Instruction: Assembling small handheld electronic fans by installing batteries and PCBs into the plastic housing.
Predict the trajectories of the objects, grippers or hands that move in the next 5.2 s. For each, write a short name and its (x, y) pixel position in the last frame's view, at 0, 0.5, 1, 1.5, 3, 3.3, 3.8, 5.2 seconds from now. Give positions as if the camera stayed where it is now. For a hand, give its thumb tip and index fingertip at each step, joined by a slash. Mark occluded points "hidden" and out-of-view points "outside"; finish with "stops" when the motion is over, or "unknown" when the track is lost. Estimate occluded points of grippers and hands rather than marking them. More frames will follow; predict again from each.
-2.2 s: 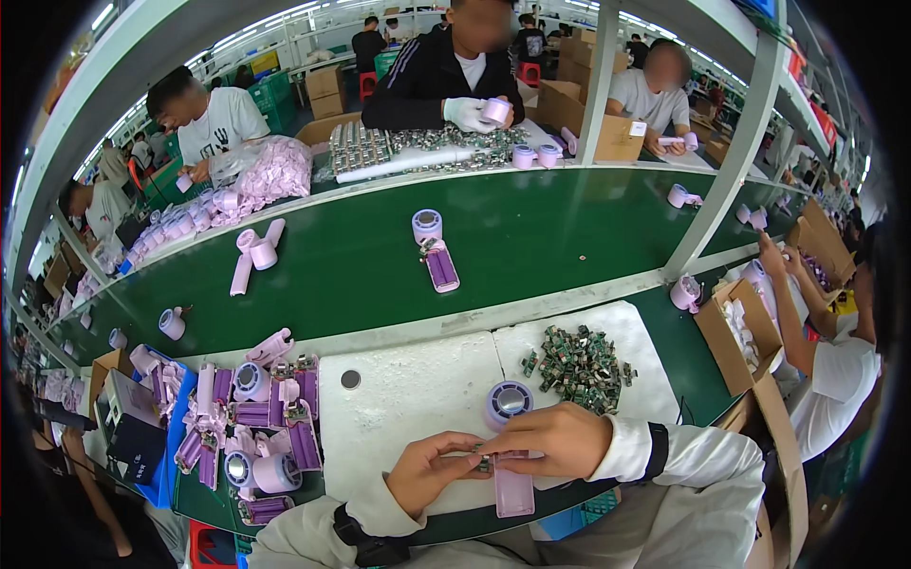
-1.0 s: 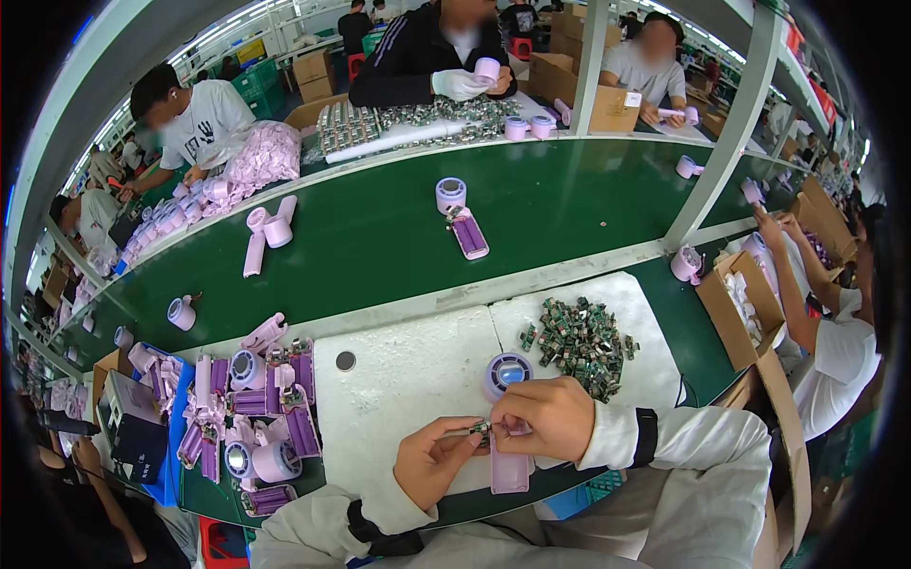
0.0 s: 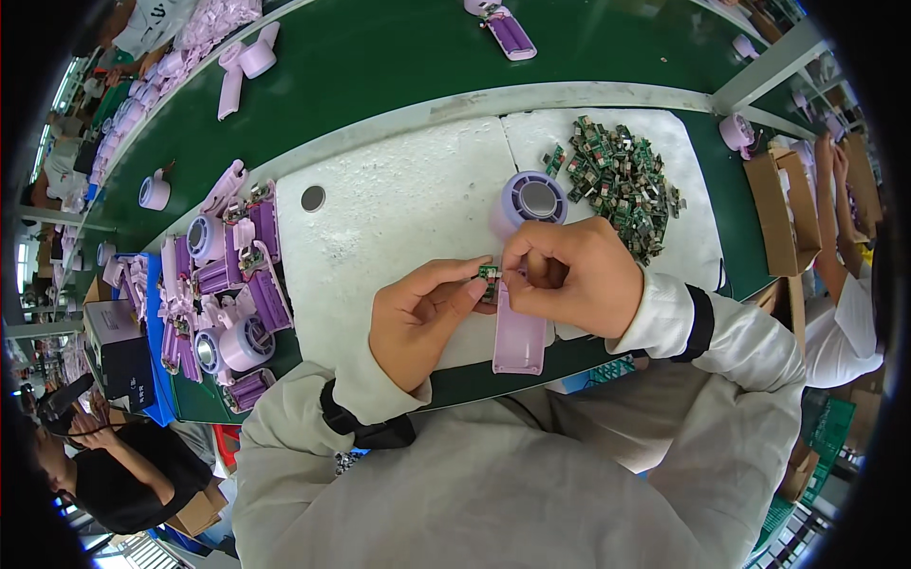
lilac fan with empty handle shell: (525, 267) (527, 270) (535, 276) (533, 278) (608, 11) stops
lilac fan with purple batteries: (260, 54) (260, 54) (260, 54) (260, 54) (260, 54) (260, 54) (260, 54) outside
small green circuit board: hidden hidden hidden hidden hidden hidden (532, 174) (455, 317)
left hand: (474, 292)/(487, 263) (475, 295)/(491, 265) (476, 305)/(494, 284) (479, 309)/(492, 282) (481, 297)/(483, 247) (509, 225)/(523, 177) (521, 208)/(525, 175) (455, 330)/(467, 310)
right hand: (517, 284)/(517, 271) (520, 285)/(518, 271) (522, 289)/(513, 273) (517, 290)/(505, 274) (552, 218)/(539, 200) (528, 335)/(534, 307) (534, 334)/(534, 308) (416, 15)/outside

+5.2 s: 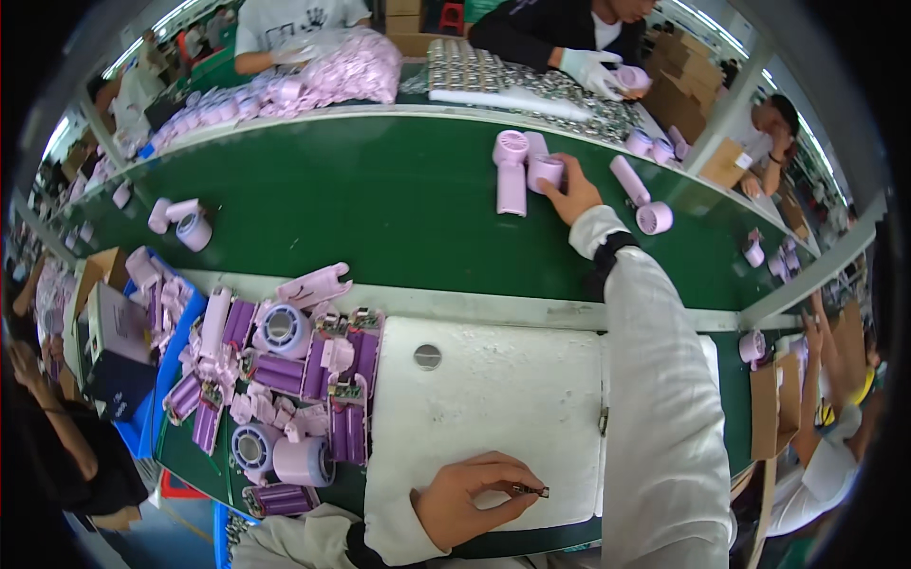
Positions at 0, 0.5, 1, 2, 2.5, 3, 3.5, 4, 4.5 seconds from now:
lilac fan with purple batteries: (542, 166) (639, 231) (687, 454) (589, 410) (583, 452) (590, 475) (570, 476) (567, 472) (563, 462)
small green circuit board: (532, 491) (473, 460) (487, 479) (525, 497) (511, 481) (496, 463) (504, 462) (504, 462) hidden
wired green circuit board: hidden hidden (624, 462) (586, 391) (582, 430) (575, 447) (553, 466) (563, 496) (563, 509)
left hand: (527, 499)/(541, 486) (471, 464)/(478, 453) (484, 469)/(489, 460) (511, 502)/(525, 492) (494, 466)/(515, 457) (499, 469)/(520, 455) (512, 482)/(539, 449) (515, 490)/(544, 465) (523, 500)/(543, 483)
right hand: (538, 185)/(558, 154) (636, 213)/(638, 207) (697, 380)/(656, 405) (561, 441)/(594, 386) (597, 462)/(597, 432) (585, 470)/(594, 426) (570, 486)/(567, 458) (589, 507)/(585, 503) (593, 518)/(588, 512)

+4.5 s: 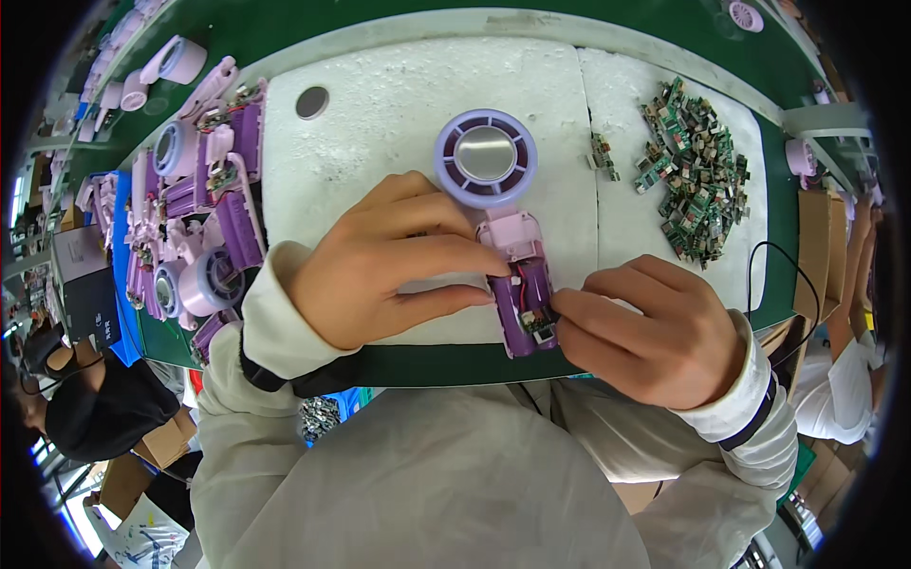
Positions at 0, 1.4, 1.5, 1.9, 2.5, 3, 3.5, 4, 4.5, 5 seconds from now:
lilac fan with purple batteries: (505, 228) (502, 220) (500, 215) (515, 224) (543, 250) (541, 249) (545, 252) (543, 250) (542, 247) (547, 261)
wired green circuit board: (541, 321) (558, 273) (556, 269) hidden hidden hidden hidden hidden hidden hidden
left hand: (475, 302)/(497, 273) (461, 270)/(502, 234) (454, 261)/(493, 236) (470, 251)/(487, 234) (524, 263)/(535, 244) (511, 269)/(526, 253) (514, 270)/(529, 257) (519, 281)/(531, 264) (519, 277)/(532, 261) (532, 283)/(543, 269)
right hand: (588, 343)/(578, 332) (603, 282)/(589, 268) (601, 281)/(587, 265) (602, 259)/(586, 240) (564, 270)/(556, 253) (562, 294)/(552, 283) (565, 301)/(571, 286) (569, 296)/(572, 278) (567, 291)/(575, 272) (565, 301)/(594, 281)

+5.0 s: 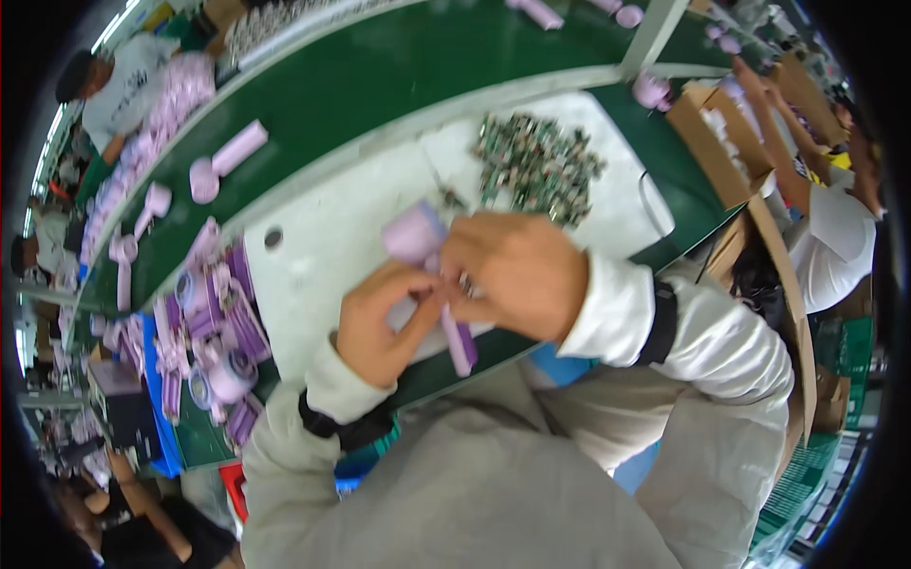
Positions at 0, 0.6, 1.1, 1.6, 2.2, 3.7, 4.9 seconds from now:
wired green circuit board: hidden hidden (472, 285) (476, 278) (476, 300) (439, 255) (445, 259)
right hand: (460, 297)/(466, 272) (464, 269)/(468, 245) (483, 280)/(471, 280) (495, 284)/(486, 268) (500, 305)/(486, 278) (465, 268)/(445, 224) (470, 271)/(446, 240)

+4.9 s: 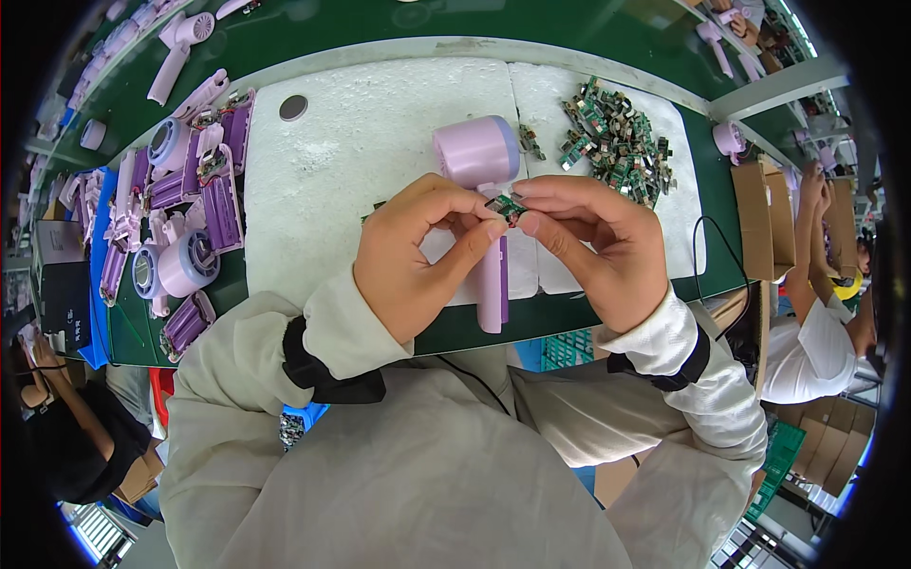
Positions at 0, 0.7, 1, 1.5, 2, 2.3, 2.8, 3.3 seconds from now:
wired green circuit board: (507, 208) (502, 203) (494, 201) (484, 225) (474, 204) (471, 199) (473, 189) (475, 189)
left hand: (487, 235)/(490, 215) (488, 232)/(492, 213) (492, 236)/(495, 213) (470, 242)/(482, 208) (461, 225)/(459, 184) (464, 221)/(459, 182) (461, 209)/(455, 173) (462, 209)/(468, 169)
right hand: (532, 233)/(521, 188) (528, 223)/(510, 192) (529, 226)/(513, 191) (529, 234)/(520, 181) (513, 235)/(507, 207) (511, 227)/(515, 207) stops

